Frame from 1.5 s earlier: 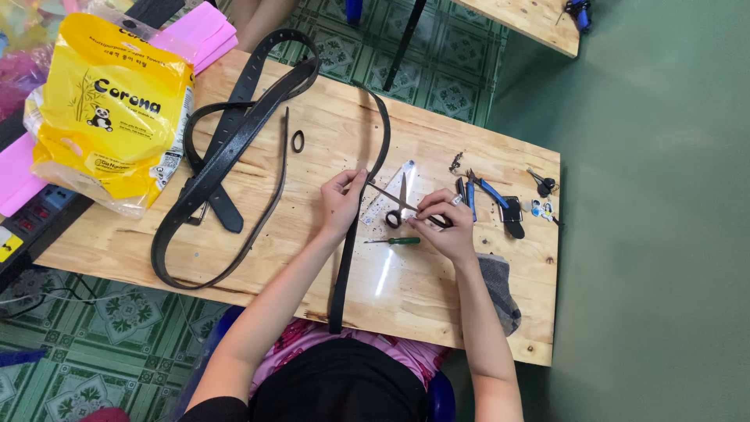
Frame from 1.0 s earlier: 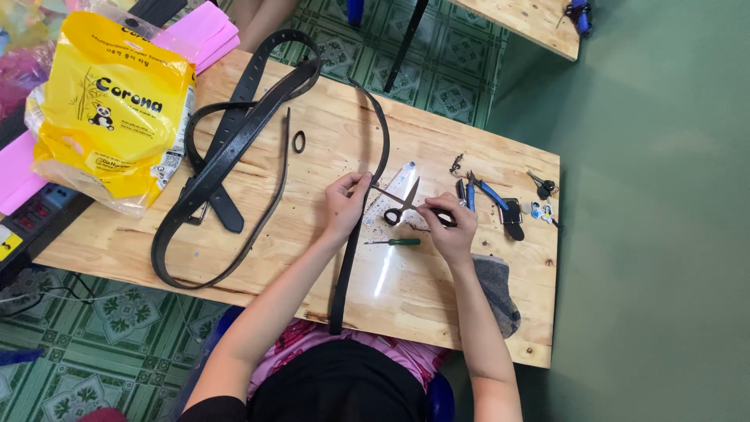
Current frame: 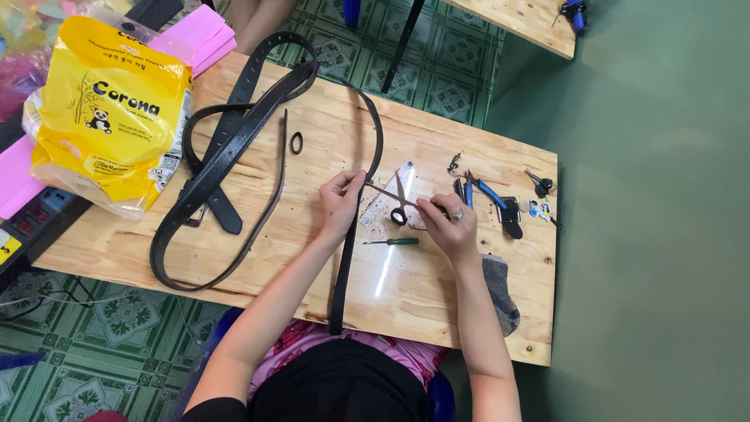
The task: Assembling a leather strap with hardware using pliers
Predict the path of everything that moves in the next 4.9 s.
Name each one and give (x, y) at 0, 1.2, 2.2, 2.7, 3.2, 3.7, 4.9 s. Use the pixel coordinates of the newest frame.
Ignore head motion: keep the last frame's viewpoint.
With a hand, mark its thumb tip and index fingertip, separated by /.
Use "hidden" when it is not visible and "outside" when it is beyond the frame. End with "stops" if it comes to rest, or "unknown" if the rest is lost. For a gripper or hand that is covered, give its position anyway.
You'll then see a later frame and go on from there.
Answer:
left hand: (364, 170)/(366, 176) (369, 174)/(370, 180) (365, 174)/(368, 178) (378, 178)/(373, 173) (369, 175)/(366, 172) (370, 175)/(368, 172) (377, 179)/(373, 175)
right hand: (423, 202)/(419, 202) (428, 195)/(434, 198) (427, 217)/(419, 212) (440, 212)/(441, 212) (446, 218)/(432, 188) (441, 216)/(426, 192) (456, 192)/(448, 184)

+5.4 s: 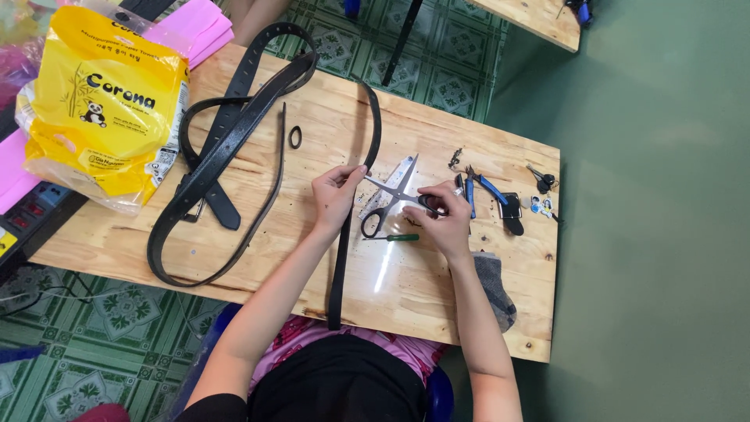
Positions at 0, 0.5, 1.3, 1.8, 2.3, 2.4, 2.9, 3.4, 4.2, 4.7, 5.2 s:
black-handled scissors: (398, 195) (401, 192) (429, 172) (423, 181) stops
left hand: (365, 165)/(362, 163) (368, 166)/(363, 163) (363, 164)/(358, 175) (366, 168)/(367, 170) (354, 166)/(356, 163) (359, 167)/(357, 161) (364, 177)/(360, 157) (369, 176)/(362, 159) (372, 182)/(367, 162) (372, 183)/(370, 163) (366, 183)/(367, 162)
right hand: (404, 206)/(421, 189) (412, 198)/(414, 203) (440, 183)/(435, 191) (432, 186)/(430, 194) (431, 192)/(438, 189) (432, 193)/(438, 190) (432, 193)/(437, 189) (433, 194)/(439, 187) (431, 196)/(438, 188) (446, 197)/(451, 183) (460, 205)/(479, 189)

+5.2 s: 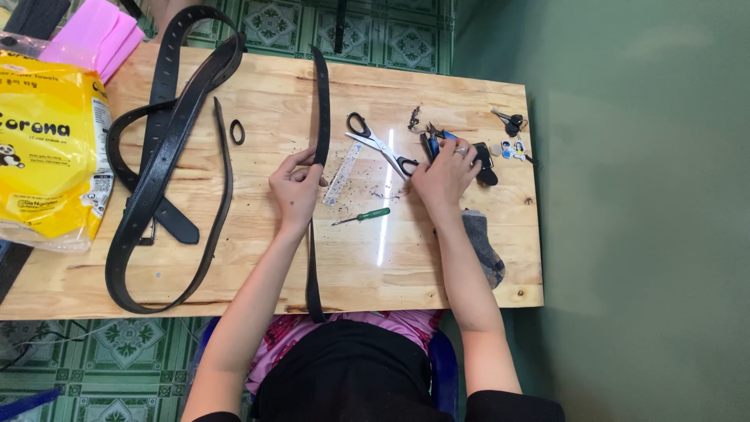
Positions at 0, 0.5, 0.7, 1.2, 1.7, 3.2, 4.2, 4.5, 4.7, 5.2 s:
narrow black leather strap: (315, 183) (314, 185) (317, 184) (322, 186) (319, 190) (329, 190) (329, 189) (331, 188) stops
blue-handled cutting pliers: (443, 140) (443, 140) (440, 140) (452, 124) (442, 126) (370, 176) stops
left hand: (319, 168)/(314, 146) (322, 167)/(316, 146) (325, 168)/(319, 149) (329, 160)/(325, 151) (325, 155)/(328, 156) (344, 172)/(344, 165) (341, 169)/(340, 162) stops
right hand: (426, 168)/(442, 148) (439, 158)/(444, 154) (428, 159)/(442, 155) (438, 139)/(452, 140) (448, 142)/(436, 135) (362, 179)/(366, 157) stops

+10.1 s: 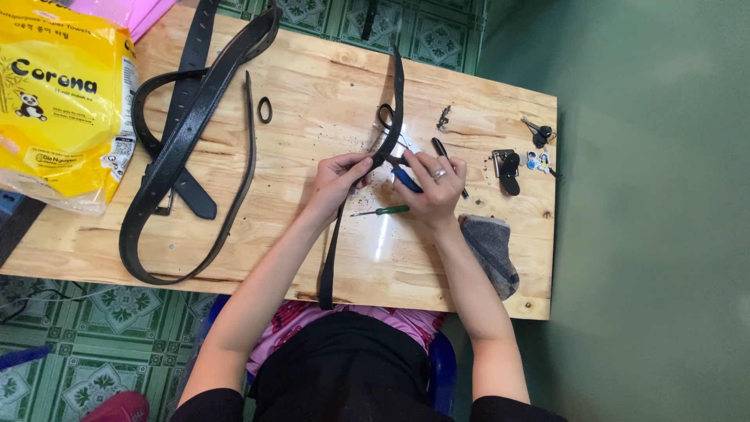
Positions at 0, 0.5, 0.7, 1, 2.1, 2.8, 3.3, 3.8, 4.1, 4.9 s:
left hand: (372, 160)/(376, 155) (368, 159)/(368, 151) (369, 160)/(369, 150) (372, 161)/(370, 148) (370, 159)/(370, 148) (360, 152)/(364, 146) (356, 151)/(362, 146) (357, 154)/(355, 139) (361, 156)/(352, 139) (371, 174)/(374, 147)

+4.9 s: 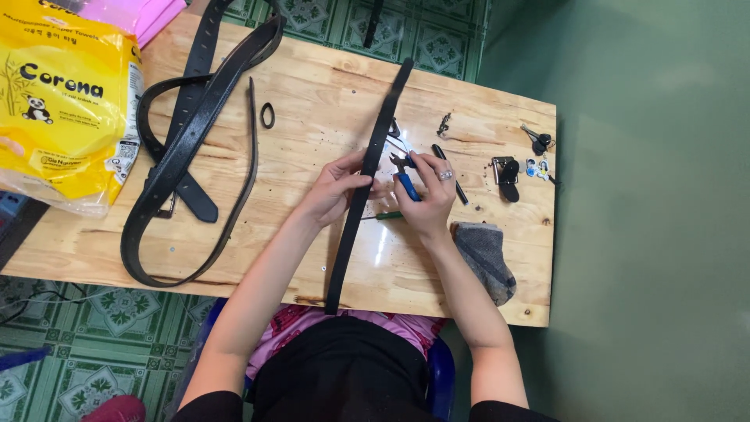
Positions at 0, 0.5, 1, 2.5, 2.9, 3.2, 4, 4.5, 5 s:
blue-handled cutting pliers: (407, 173) (399, 177) (396, 177) (397, 178) (397, 179) (403, 174) (395, 180) (393, 181) (407, 170)
left hand: (372, 179)/(375, 152) (372, 167)/(365, 152) (371, 167)/(365, 154) (372, 168)/(368, 154) (376, 170)/(371, 155) (375, 168)/(368, 152) (373, 169)/(369, 150) (370, 172)/(366, 151) (366, 165)/(362, 147)
right hand: (397, 172)/(412, 152) (389, 177)/(402, 158) (382, 179)/(398, 161) (387, 180)/(396, 162) (388, 181)/(396, 164) (391, 176)/(404, 155) (385, 181)/(398, 162) (382, 179)/(394, 162) (393, 173)/(402, 156)

